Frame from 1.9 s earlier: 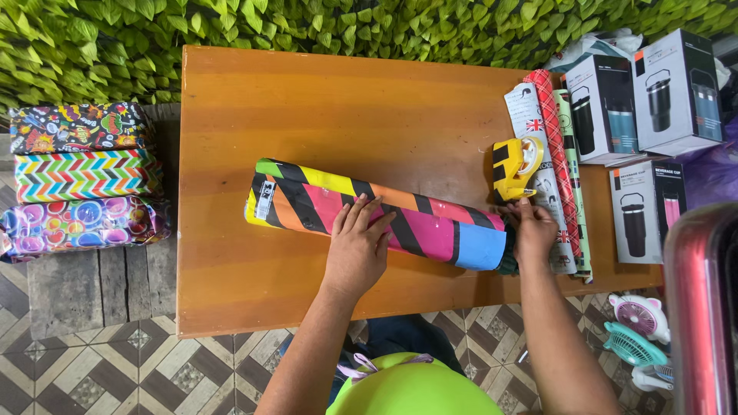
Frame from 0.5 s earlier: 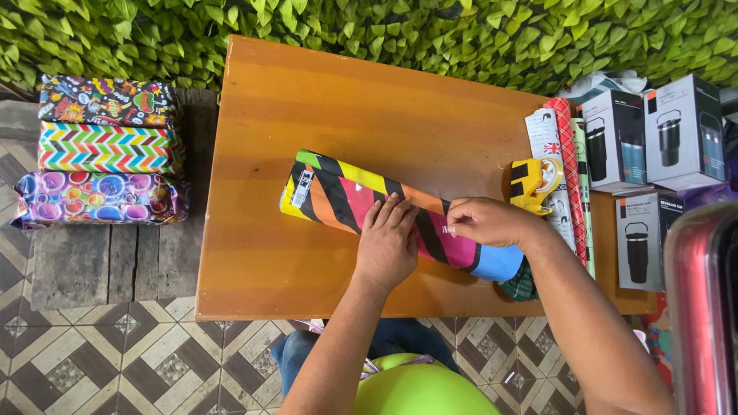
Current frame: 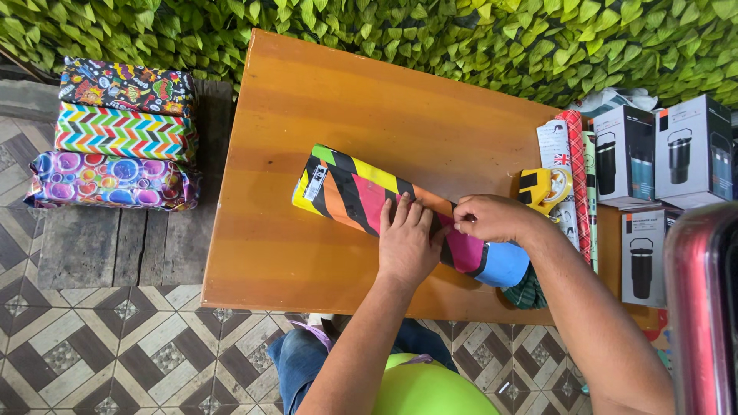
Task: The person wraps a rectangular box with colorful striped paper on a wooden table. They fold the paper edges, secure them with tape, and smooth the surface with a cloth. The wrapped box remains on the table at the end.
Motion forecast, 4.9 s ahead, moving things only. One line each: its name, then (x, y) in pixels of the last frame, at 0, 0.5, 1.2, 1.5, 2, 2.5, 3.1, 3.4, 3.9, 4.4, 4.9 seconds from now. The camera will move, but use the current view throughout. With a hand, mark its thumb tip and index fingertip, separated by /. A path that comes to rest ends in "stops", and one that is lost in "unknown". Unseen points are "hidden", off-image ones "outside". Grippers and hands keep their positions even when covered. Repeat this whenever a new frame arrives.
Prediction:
left hand: (445, 230)/(426, 211) (440, 235)/(422, 206) (435, 231)/(416, 199) (433, 233)/(418, 199) (446, 230)/(418, 198) (442, 231)/(417, 200) (444, 230)/(417, 198) (442, 232)/(417, 198) (445, 231)/(418, 199) (380, 196)/(358, 162) (306, 196)/(272, 189)
right hand: (457, 230)/(461, 229) (459, 227)/(460, 226) (459, 226)/(468, 225) (460, 220)/(472, 222) (467, 219)/(467, 206) (454, 226)/(453, 215) (462, 219)/(462, 214) (464, 216)/(470, 207) (478, 206)/(476, 204) (469, 212)/(467, 208) (442, 236)/(460, 205)

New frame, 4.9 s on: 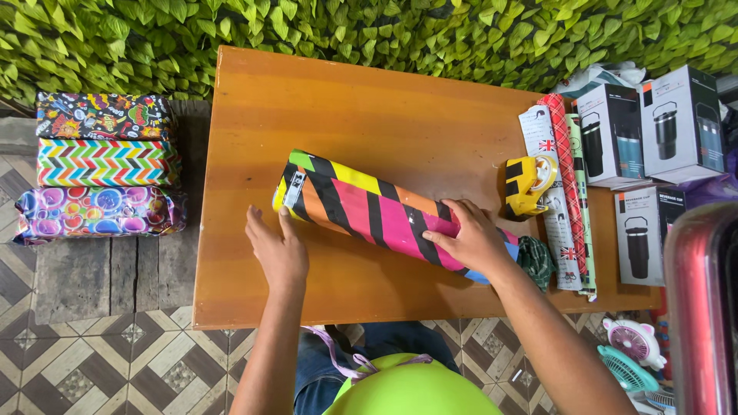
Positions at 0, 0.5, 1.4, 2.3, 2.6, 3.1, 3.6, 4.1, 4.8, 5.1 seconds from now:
box wrapped in colorful striped paper: (394, 218) (399, 201) stops
left hand: (285, 210)/(251, 206) (413, 226)/(370, 201) (396, 215)/(368, 195) (394, 213)/(364, 195) (392, 212)/(364, 195) (393, 212)/(364, 196) (394, 212)/(364, 196) (404, 222)/(403, 182) stops
right hand: (428, 236)/(445, 202) (426, 210)/(446, 221) (555, 207)/(549, 207) (554, 220)/(551, 221) (543, 229)/(538, 234) (534, 225)/(527, 237) (519, 235)/(513, 242) (469, 187)/(463, 189) (434, 155)/(431, 161) (428, 147)/(432, 165)

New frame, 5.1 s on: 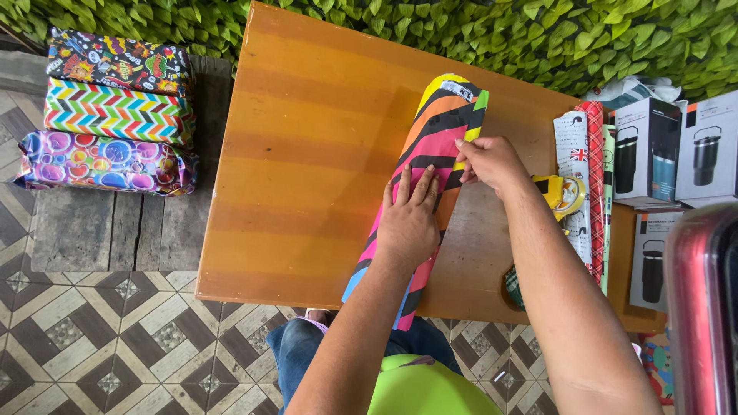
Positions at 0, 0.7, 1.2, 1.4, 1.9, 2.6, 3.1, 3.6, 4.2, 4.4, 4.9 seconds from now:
box wrapped in colorful striped paper: (421, 197) (421, 199) (421, 198) (421, 197) (421, 198) (422, 199) (423, 198) (423, 197) (422, 197) (424, 198) (421, 215)
left hand: (427, 216)/(434, 175) (429, 216)/(432, 175) (429, 218)/(433, 176) (429, 221)/(432, 177) (430, 219)/(433, 176) (429, 219)/(434, 178) (432, 219)/(434, 178) (432, 218)/(434, 176) (431, 221)/(434, 178) (431, 216)/(432, 173) (406, 245)/(379, 216)
right hand: (459, 141)/(460, 161) (454, 143)/(469, 172) (472, 135)/(476, 172) (489, 135)/(484, 170) (451, 161)/(470, 169) (465, 164)/(477, 165) (460, 172)/(467, 170) (455, 180)/(466, 143) (456, 186)/(464, 153) (455, 192)/(460, 162) (431, 251)/(423, 238)

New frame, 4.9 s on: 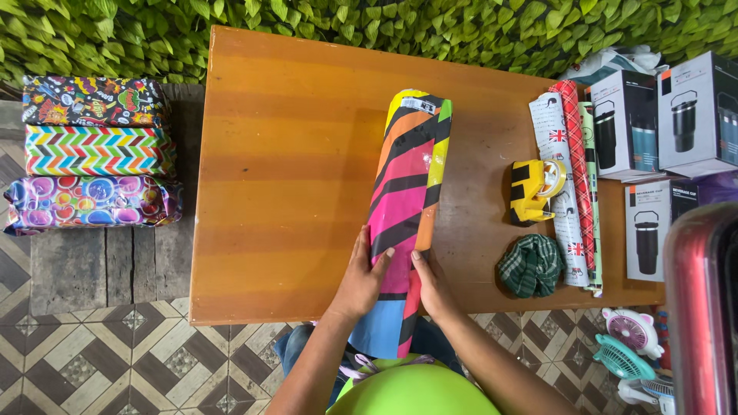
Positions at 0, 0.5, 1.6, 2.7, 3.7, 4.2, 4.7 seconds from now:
box wrapped in colorful striped paper: (405, 217) (406, 185) (401, 153) (397, 156) (401, 159) (392, 152) (393, 151)
left hand: (391, 249)/(363, 223) (395, 239)/(366, 216) (400, 266)/(379, 231) (396, 281)/(403, 245) (424, 280)/(415, 243) (398, 218)/(403, 181) (397, 216)/(401, 180)
right hand: (418, 252)/(411, 239) (428, 257)/(427, 234) (405, 258)/(417, 236) (412, 258)/(411, 247) (460, 269)/(467, 235) (420, 223)/(425, 183) (417, 219)/(426, 184)

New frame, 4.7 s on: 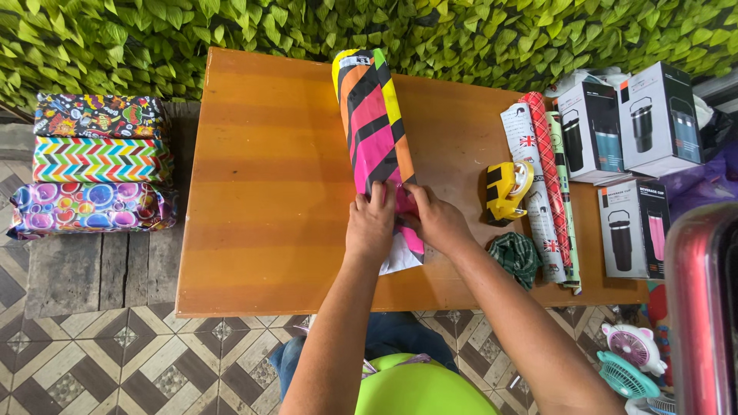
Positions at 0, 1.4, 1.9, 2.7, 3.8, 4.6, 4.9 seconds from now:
right hand: (402, 218)/(409, 185) (406, 223)/(416, 224) (412, 231)/(420, 233) (416, 241)/(428, 244) (366, 274)/(371, 253) (374, 280)/(380, 262) (383, 277)/(386, 263)

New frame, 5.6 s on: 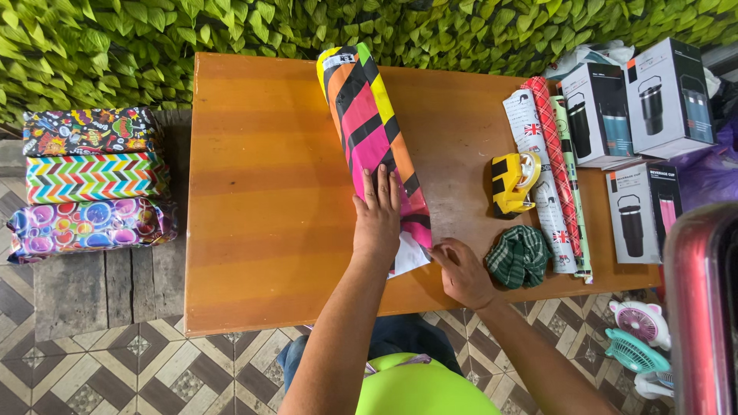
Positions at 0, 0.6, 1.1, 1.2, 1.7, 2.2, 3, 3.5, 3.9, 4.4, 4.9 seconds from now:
box wrapped in colorful striped paper: (371, 150) (364, 150) (338, 147) (344, 144) (342, 145) (339, 144) (340, 144) (343, 143) (330, 140) (318, 149) (315, 147)
left hand: (389, 219)/(390, 174) (380, 218)/(380, 176) (371, 231)/(356, 193) (369, 225)/(369, 191) (371, 216)/(371, 182) (372, 223)/(373, 183) (382, 211)/(379, 186) (387, 210)/(380, 186) (377, 217)/(375, 186) (382, 226)/(361, 192) (381, 227)/(392, 187)
right hand: (445, 263)/(430, 247) (418, 239)/(427, 213) (409, 239)/(402, 198) (414, 234)/(402, 199) (433, 243)/(436, 222) (401, 224)/(403, 178) (397, 212)/(411, 195) (400, 212)/(404, 200) (397, 212)/(397, 198) (412, 225)/(401, 188) (412, 224)/(401, 202)

